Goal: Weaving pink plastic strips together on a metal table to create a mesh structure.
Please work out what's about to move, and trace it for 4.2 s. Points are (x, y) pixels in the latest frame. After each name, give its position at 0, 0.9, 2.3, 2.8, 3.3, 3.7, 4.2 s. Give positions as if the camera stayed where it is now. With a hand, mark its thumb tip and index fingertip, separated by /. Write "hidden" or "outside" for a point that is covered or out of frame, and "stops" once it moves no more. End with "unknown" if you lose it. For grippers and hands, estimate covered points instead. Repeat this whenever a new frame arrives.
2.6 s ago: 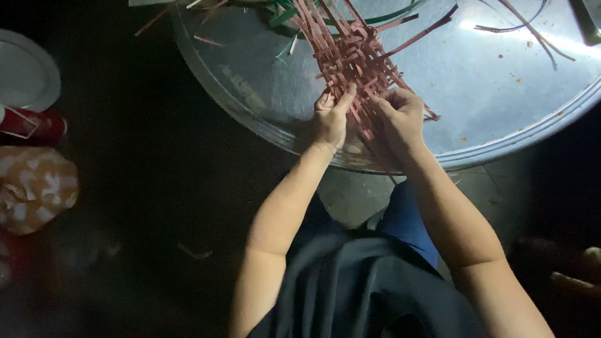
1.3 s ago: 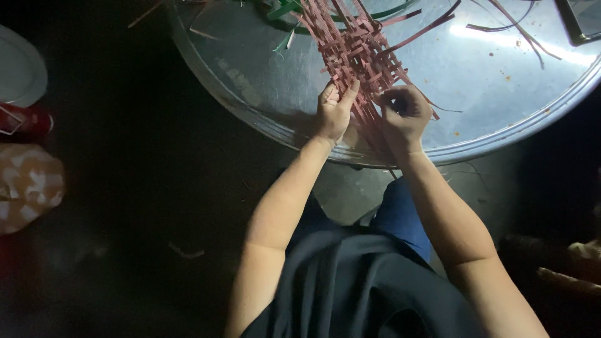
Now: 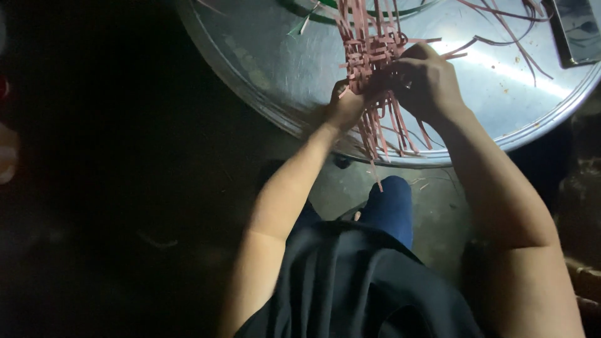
pink woven plastic strip mesh: (376, 64) (372, 63) (385, 73) stops
left hand: (379, 89)/(380, 74) (392, 86)/(372, 70) (377, 94)/(385, 87) (355, 82)/(394, 87) (365, 102)/(364, 108) (377, 99)/(377, 101) (393, 96)/(388, 93)
right hand: (384, 77)/(378, 72) (387, 115)/(386, 104) (391, 82)/(381, 74) (396, 64)/(398, 69) (390, 81)/(391, 78) (386, 87)/(393, 64) (387, 84)/(392, 83)

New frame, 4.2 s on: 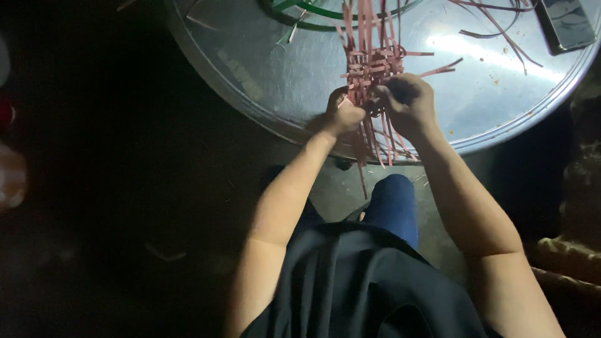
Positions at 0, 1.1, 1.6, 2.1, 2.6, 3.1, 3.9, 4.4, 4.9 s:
pink woven plastic strip mesh: (375, 78) (378, 79) (377, 76) (381, 77) (379, 76) (381, 76) (368, 66) stops
left hand: (384, 97)/(380, 94) (368, 95)/(370, 95) (373, 91)/(376, 93) (373, 95)/(379, 102) (384, 101)/(387, 102) (371, 99)/(380, 106) (373, 80)/(370, 71) (370, 87)/(367, 80) (370, 89)/(369, 83)
right hand: (374, 86)/(379, 85) (373, 91)/(378, 96) (374, 91)/(377, 96) (374, 87)/(377, 93) (377, 96)/(381, 90) (379, 90)/(384, 91) (391, 105)/(389, 103) (380, 101)/(383, 99) (378, 104)/(381, 105)

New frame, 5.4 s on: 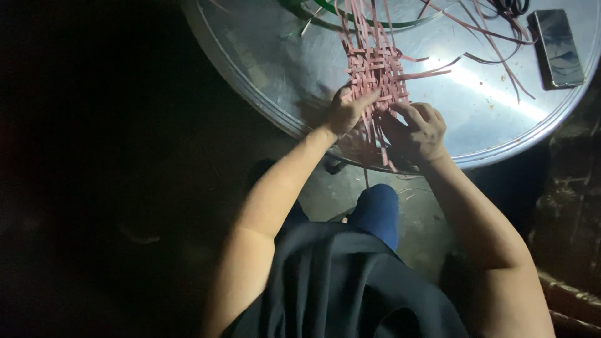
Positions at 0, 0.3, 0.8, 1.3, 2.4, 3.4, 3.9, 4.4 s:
pink woven plastic strip mesh: (377, 78) (363, 66) (361, 62) (353, 62) (368, 66) (362, 67) (358, 70) (359, 77)
left hand: (387, 85)/(377, 81) (365, 70)/(363, 70) (365, 64)/(360, 65) (353, 69)/(356, 69) (368, 72)/(367, 69) (345, 66)/(341, 74) (327, 59)/(334, 54) (342, 62)/(341, 61)
right hand: (387, 115)/(387, 115) (380, 125)/(383, 115) (374, 115)/(379, 107) (371, 108)/(363, 102) (368, 96)/(367, 111) (373, 99)/(371, 105) (377, 133)/(379, 121) (356, 73)/(354, 66)

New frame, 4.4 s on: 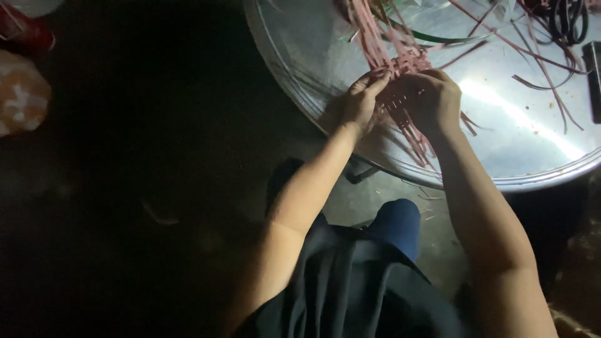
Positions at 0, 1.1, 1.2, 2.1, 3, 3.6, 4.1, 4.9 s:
pink woven plastic strip mesh: (406, 86) (405, 94) (407, 95) (417, 105) (422, 108) (422, 105) (423, 105) (451, 100)
left hand: (390, 70)/(389, 69) (391, 79)/(381, 70) (401, 80)/(385, 82) (388, 78)/(404, 75) (406, 114)/(421, 106) (417, 114)/(422, 104) (417, 106)/(419, 97) (414, 82)/(424, 95)
right hand: (403, 83)/(403, 75) (396, 82)/(411, 84) (400, 84)/(404, 93) (415, 90)/(417, 84) (426, 85)/(424, 77) (439, 89)/(447, 78) (466, 122)/(464, 125) (445, 123)/(447, 126)

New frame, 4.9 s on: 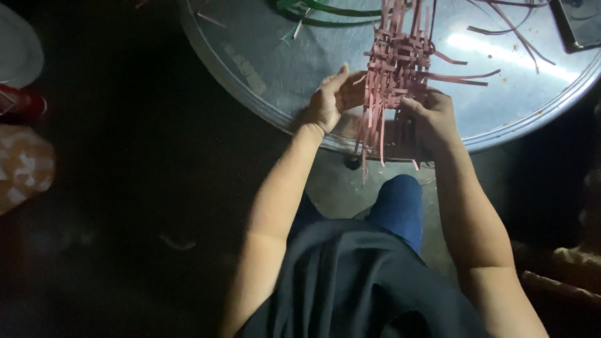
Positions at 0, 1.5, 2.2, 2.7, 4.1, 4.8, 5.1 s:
pink woven plastic strip mesh: (398, 71) (398, 56) (380, 72) (372, 69) (369, 61) (371, 59) (374, 63)
left hand: (351, 64)/(367, 74) (364, 87)/(355, 84) (367, 99)/(372, 98) (361, 84)/(357, 92) (353, 90)/(349, 92) (359, 82)/(354, 71) (359, 82)/(358, 76)
right hand: (397, 95)/(402, 98) (433, 67)/(432, 68) (401, 87)/(394, 95) (374, 111)/(372, 119) (383, 121)/(376, 120) (378, 101)/(371, 112) (364, 91)/(364, 102)

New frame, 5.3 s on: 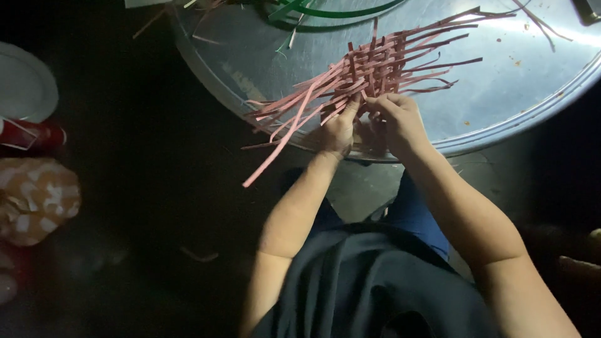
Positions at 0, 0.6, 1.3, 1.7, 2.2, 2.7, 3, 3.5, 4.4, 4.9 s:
pink woven plastic strip mesh: (373, 69) (374, 69) (370, 71) (375, 70) (372, 76) (381, 78) (397, 76) (388, 83) (392, 93) (390, 90)
left hand: (360, 84)/(361, 80) (361, 100)/(360, 91) (352, 106)/(349, 98) (360, 89)/(364, 100) (356, 90)/(353, 84) (360, 109)/(362, 105) (366, 110)/(380, 97) (284, 83)/(365, 84) (375, 110)/(380, 108) (375, 109)/(381, 107)
right hand: (368, 99)/(369, 111) (364, 87)/(364, 96) (365, 113)/(370, 107) (365, 100)/(375, 103) (358, 111)/(372, 112) (372, 93)/(366, 79) (398, 76)/(396, 78) (382, 97)/(379, 98) (388, 113)/(383, 102) (382, 109)/(380, 102)

